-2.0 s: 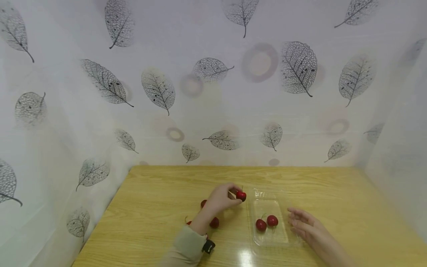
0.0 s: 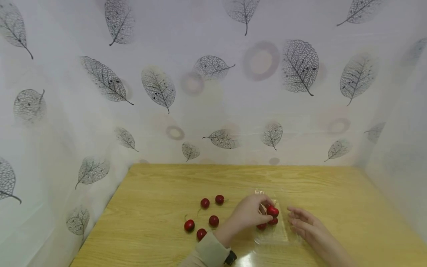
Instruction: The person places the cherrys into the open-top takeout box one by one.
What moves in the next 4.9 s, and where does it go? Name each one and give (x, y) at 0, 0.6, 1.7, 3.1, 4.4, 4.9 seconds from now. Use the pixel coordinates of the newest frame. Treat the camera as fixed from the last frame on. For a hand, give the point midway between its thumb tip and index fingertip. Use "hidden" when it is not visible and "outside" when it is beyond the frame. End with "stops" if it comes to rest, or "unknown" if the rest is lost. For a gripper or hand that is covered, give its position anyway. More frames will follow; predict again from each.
red cherry with dark patch: (273, 212) (277, 224) (278, 230) stops
left hand: (274, 215) (277, 227) (276, 232) (267, 217) (246, 208) (235, 208)

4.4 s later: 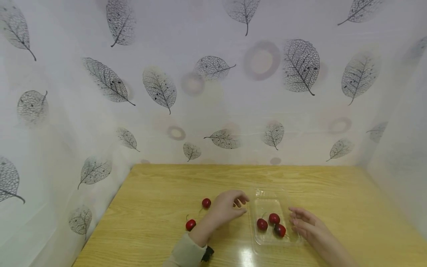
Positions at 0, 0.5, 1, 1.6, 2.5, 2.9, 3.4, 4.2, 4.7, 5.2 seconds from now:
red cherry with dark patch: (191, 225) (191, 225) (191, 225) (191, 225) (191, 225) (191, 225) (190, 226) (188, 225) (189, 222) (193, 215)
left hand: (247, 208) (236, 208) (227, 207) (211, 206) (196, 212) (191, 218) (188, 224) (190, 227) (191, 222) (195, 217)

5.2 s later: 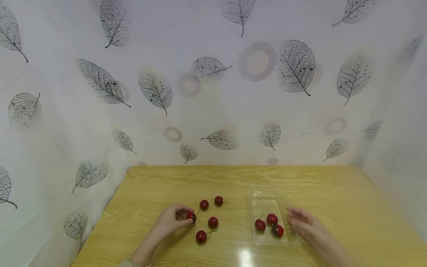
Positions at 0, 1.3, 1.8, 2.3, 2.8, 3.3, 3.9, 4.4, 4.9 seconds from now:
red cherry with dark patch: (191, 217) (214, 211) (226, 207) (239, 202) (250, 200) (259, 203) (263, 210) (262, 213) (263, 214)
left hand: (193, 219) (216, 212) (228, 208) (241, 204) (253, 201) (261, 204) (265, 212) (264, 216) (264, 217)

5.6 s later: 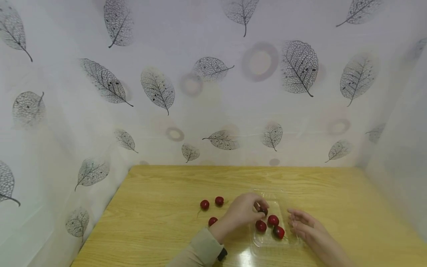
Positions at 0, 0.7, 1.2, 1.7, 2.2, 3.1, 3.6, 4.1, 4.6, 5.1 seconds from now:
left hand: (266, 214) (257, 204) (247, 200) (236, 200) (226, 199) (210, 198) (203, 199) (204, 203) (204, 206) (206, 206)

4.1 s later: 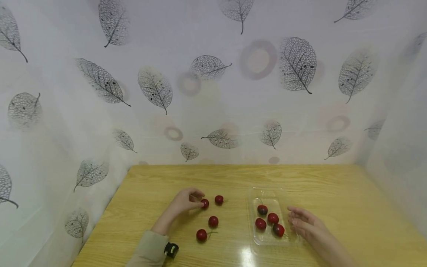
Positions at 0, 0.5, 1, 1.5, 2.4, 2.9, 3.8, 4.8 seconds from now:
dark red cherry: (205, 204) (204, 203) (204, 203) (204, 202) (206, 199) (208, 197) (224, 190) (245, 191)
left hand: (203, 202) (204, 205) (206, 205) (205, 205) (207, 200) (210, 199) (226, 192) (247, 193)

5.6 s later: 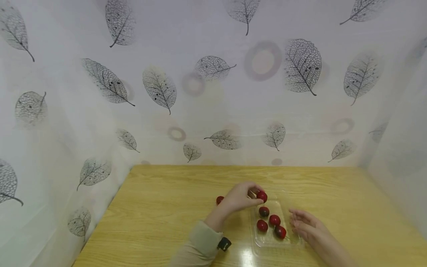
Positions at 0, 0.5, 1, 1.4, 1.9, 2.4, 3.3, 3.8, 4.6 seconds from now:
dark red cherry: (262, 197) (268, 203) (273, 208) (274, 211) (274, 214) (272, 212) (279, 211) stops
left hand: (264, 199) (271, 205) (275, 210) (276, 214) (275, 216) (274, 210) (267, 204) (261, 204) (245, 198)

